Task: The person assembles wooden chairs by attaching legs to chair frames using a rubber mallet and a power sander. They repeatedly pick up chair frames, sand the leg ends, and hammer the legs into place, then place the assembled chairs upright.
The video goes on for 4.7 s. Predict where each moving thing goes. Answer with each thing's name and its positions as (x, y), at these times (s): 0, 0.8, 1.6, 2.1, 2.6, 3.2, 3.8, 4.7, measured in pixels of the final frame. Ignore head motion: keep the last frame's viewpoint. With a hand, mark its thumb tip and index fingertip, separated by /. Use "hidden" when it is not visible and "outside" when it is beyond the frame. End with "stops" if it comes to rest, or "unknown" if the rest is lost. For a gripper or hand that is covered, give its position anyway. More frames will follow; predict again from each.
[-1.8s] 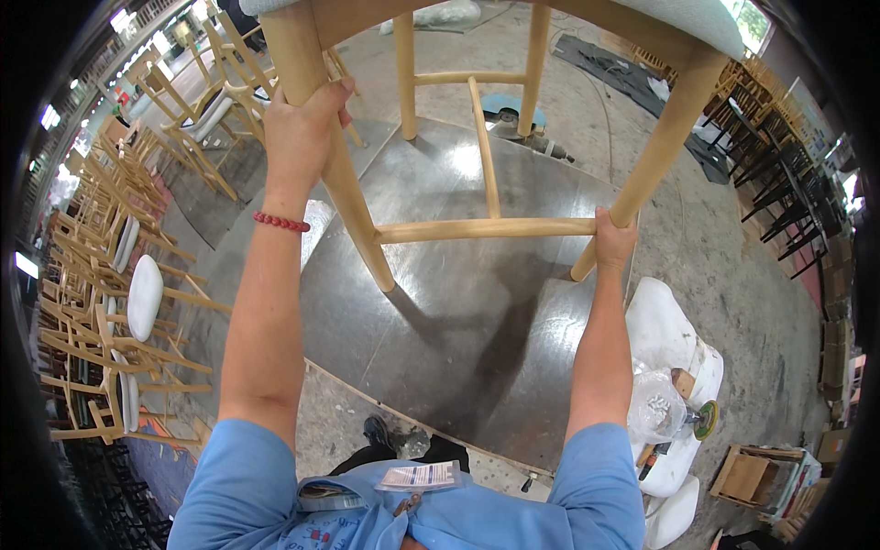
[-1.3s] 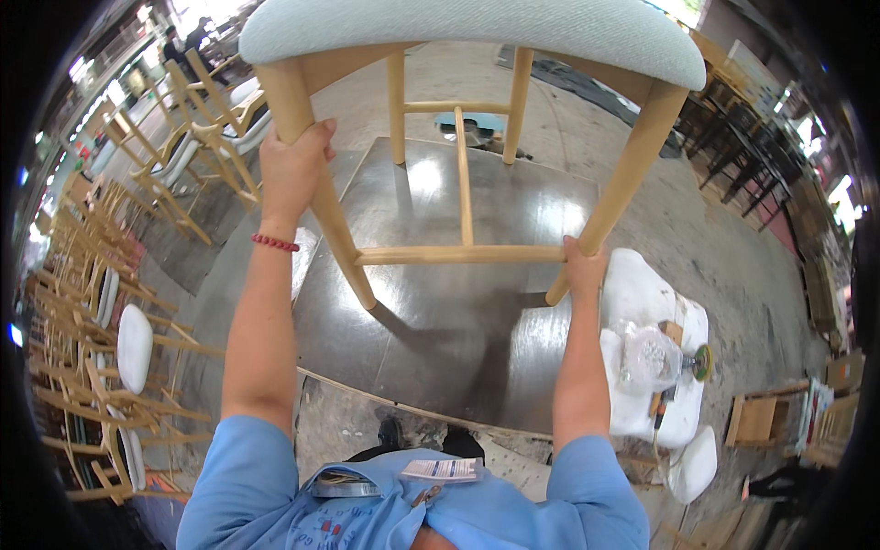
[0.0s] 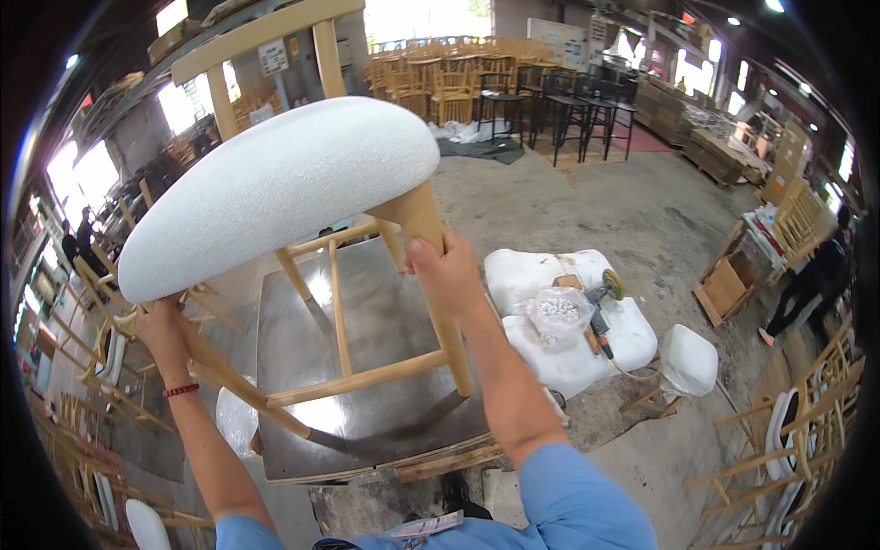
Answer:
wooden chair with white seat: (309, 227) (396, 342) (658, 490) (779, 466) (745, 401) (752, 323) (745, 328) (745, 328)
left hand: (168, 284)/(167, 285) (305, 523)/(268, 493) (224, 360)/(277, 317) (799, 449)/(793, 388) unknown

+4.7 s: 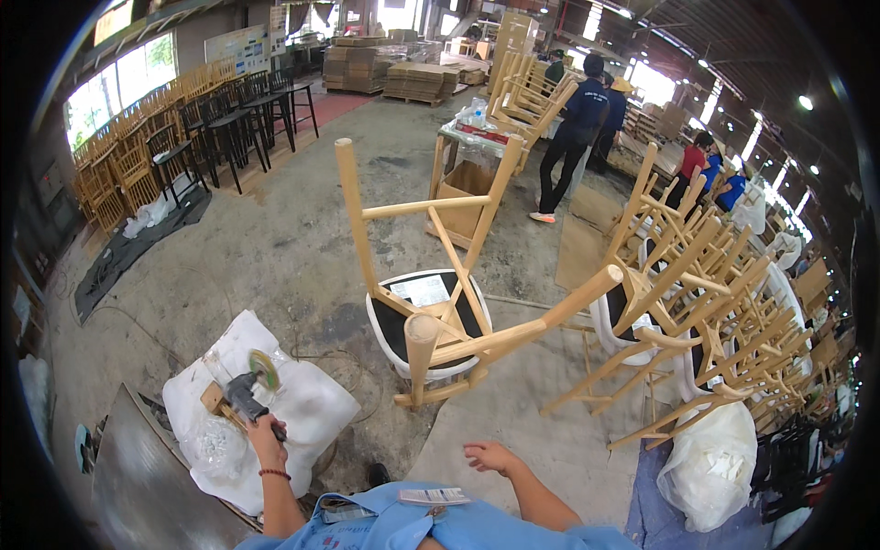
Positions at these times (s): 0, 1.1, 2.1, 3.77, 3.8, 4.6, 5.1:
wooden chair with white seat: (440, 309) (440, 309) (422, 310) (445, 312) (444, 315) (458, 307) (459, 292)
power disc sander: (250, 395) (617, 405) (509, 277) (677, 272) (696, 275) (670, 249) (668, 223)
left hand: (268, 413)/(263, 410) (430, 422)/(432, 396) (468, 359)/(460, 330) (426, 412)/(420, 396) (421, 428)/(416, 415) (598, 306)/(586, 290) (583, 308)/(575, 287)
right hand: (464, 449)/(461, 447) (646, 409)/(640, 385) (525, 293)/(542, 244) (690, 278)/(690, 251) (714, 276)/(713, 250) (676, 252)/(673, 233) (673, 219)/(669, 208)

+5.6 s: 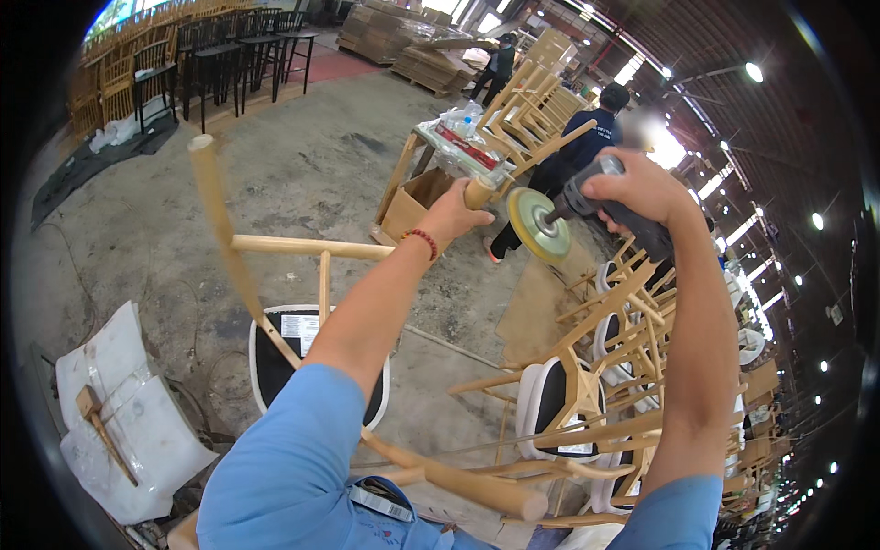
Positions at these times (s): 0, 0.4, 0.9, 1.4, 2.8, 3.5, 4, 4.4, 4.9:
wooden chair with white seat: (319, 323) (329, 323) (325, 325) (324, 321) (323, 323) (310, 386) (295, 368) (290, 355) (301, 354)
power disc sander: (584, 203) (535, 171) (555, 177) (552, 175) (578, 207) (663, 311) (262, 90) (238, 97) (239, 91)
left hand: (493, 217)/(475, 186) (491, 218)/(483, 205) (490, 219)/(481, 205) (485, 216)/(476, 201) (483, 222)/(474, 205) (169, 134)/(167, 131) (261, 193)/(266, 177) (253, 190)/(252, 177) (251, 191)/(249, 179)
right hand: (587, 186)/(595, 186) (532, 152)/(540, 153) (551, 163)/(561, 162) (545, 157)/(551, 167) (573, 194)/(580, 188) (677, 294)/(677, 274) (275, 67)/(307, 53) (237, 85)/(274, 61) (225, 77)/(286, 46)

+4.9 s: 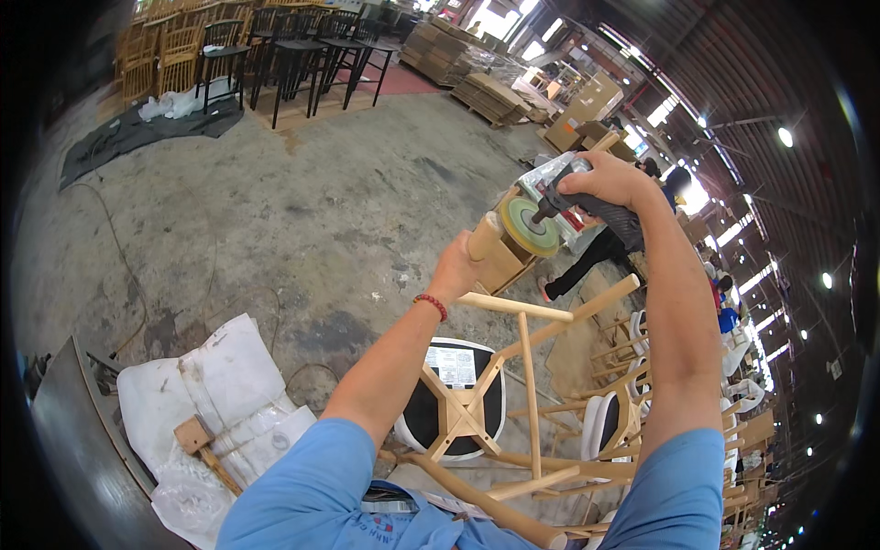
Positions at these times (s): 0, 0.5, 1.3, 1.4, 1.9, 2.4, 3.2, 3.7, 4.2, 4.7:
wooden chair with white seat: (477, 388) (477, 390) (480, 398) (480, 398) (480, 398) (480, 398) (480, 398) (480, 398) (470, 412) (447, 415)
power disc sander: (564, 203) (564, 211) (733, 449) (709, 477) (557, 547) (346, 523) (255, 467) stops
rolled sandpaper: hidden hidden hidden hidden outside outside outside outside outside (616, 509)
left hand: (490, 259)/(480, 243) (490, 259)/(482, 242) (381, 379)/(375, 368) (361, 427)/(357, 418) (359, 527)/(351, 520) outside outside outside (524, 514)/(514, 474) (515, 495)/(515, 477)
right hand: (560, 188)/(570, 160) (567, 196)/(572, 192) (758, 443)/(754, 436) (731, 482)/(719, 472) (573, 534)/(560, 529) (342, 483)/(334, 477) (303, 527)/(292, 507) outside/(439, 544) (598, 548)/(618, 525) (580, 522)/(588, 493)

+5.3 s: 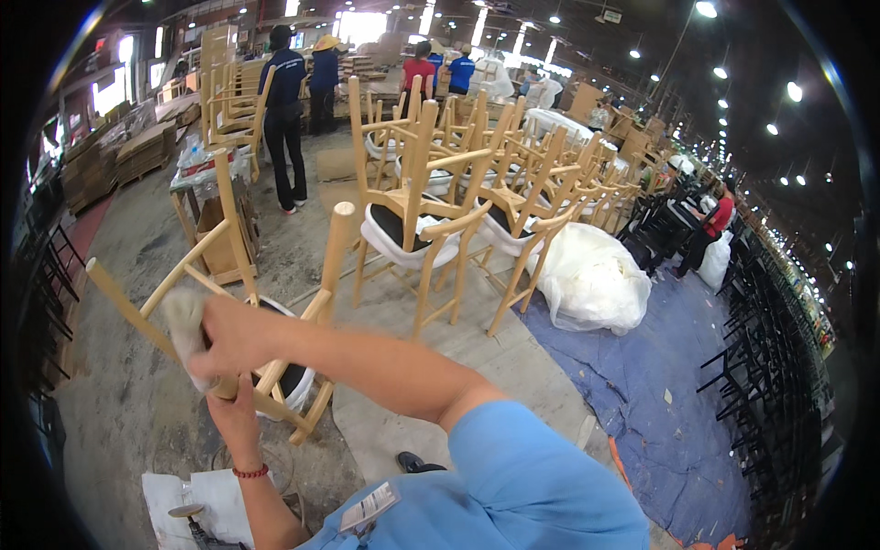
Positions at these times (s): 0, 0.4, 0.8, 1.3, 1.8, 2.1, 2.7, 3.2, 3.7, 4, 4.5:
wooden chair with white seat: (254, 344) (254, 342) (254, 338) (264, 335) (255, 340) (248, 344) (245, 330) (241, 329) (237, 329) (234, 344) (237, 341)
rolled sandpaper: (188, 330) (244, 265) (367, 155) (376, 166) (377, 177) (351, 172) (222, 129) (236, 125) (197, 119) (78, 256) (96, 233)
left hand: (243, 374)/(232, 370) (241, 376)/(227, 368) (248, 371)/(231, 367) (257, 371)/(239, 364) (258, 375)/(238, 368) (263, 393)/(238, 379) (195, 409)/(257, 402) (202, 388)/(253, 397) (210, 391)/(261, 399) (202, 387)/(256, 391) (208, 383)/(260, 386)
right hand: (200, 356)/(194, 330) (235, 296)/(236, 286) (353, 165)/(356, 166) (370, 177)/(377, 173) (367, 187)/(375, 188) (348, 189)/(353, 186) (215, 138)/(224, 129) (229, 131)/(236, 124) (188, 132)/(195, 120) (81, 263)/(81, 250) (93, 241)/(96, 234)

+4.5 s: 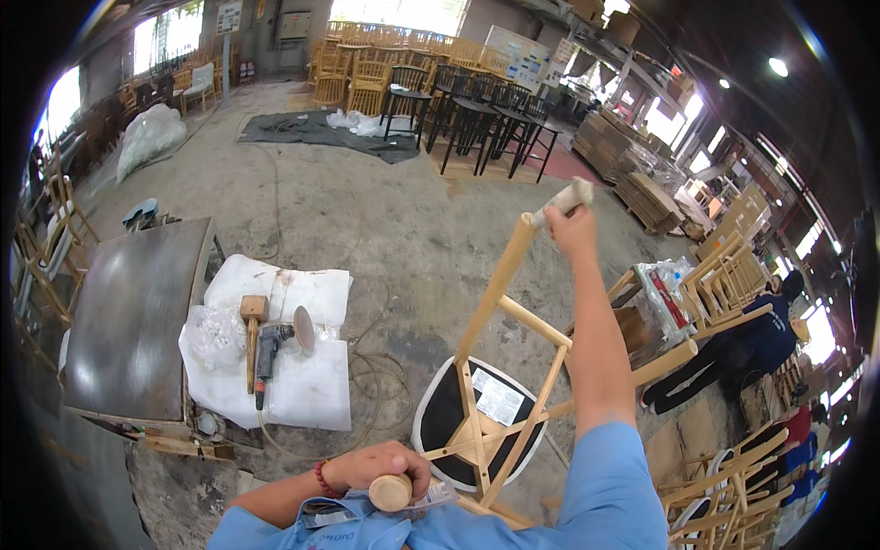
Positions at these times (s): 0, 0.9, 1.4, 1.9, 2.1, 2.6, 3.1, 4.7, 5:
wooden mallet: (253, 330) (253, 330) (253, 330) (253, 330) (253, 325) (244, 310) (306, 448) outside outside
rolled sandpaper: (564, 202) (342, 347) (211, 427) (207, 422) (200, 424) (200, 424) hidden hidden hidden
left hand: (402, 454)/(412, 494) (329, 368)/(346, 373) (216, 439)/(210, 442) (210, 431)/(202, 439) (203, 435)/(191, 434) (249, 342)/(242, 329) (231, 324)/(236, 321) outside outside
right hand: (555, 203)/(563, 204) (366, 351)/(339, 327) (476, 507)/(503, 488) (271, 418)/(281, 410) (253, 377)/(262, 360) (251, 379)/(255, 371) (299, 506)/(308, 499) outside outside

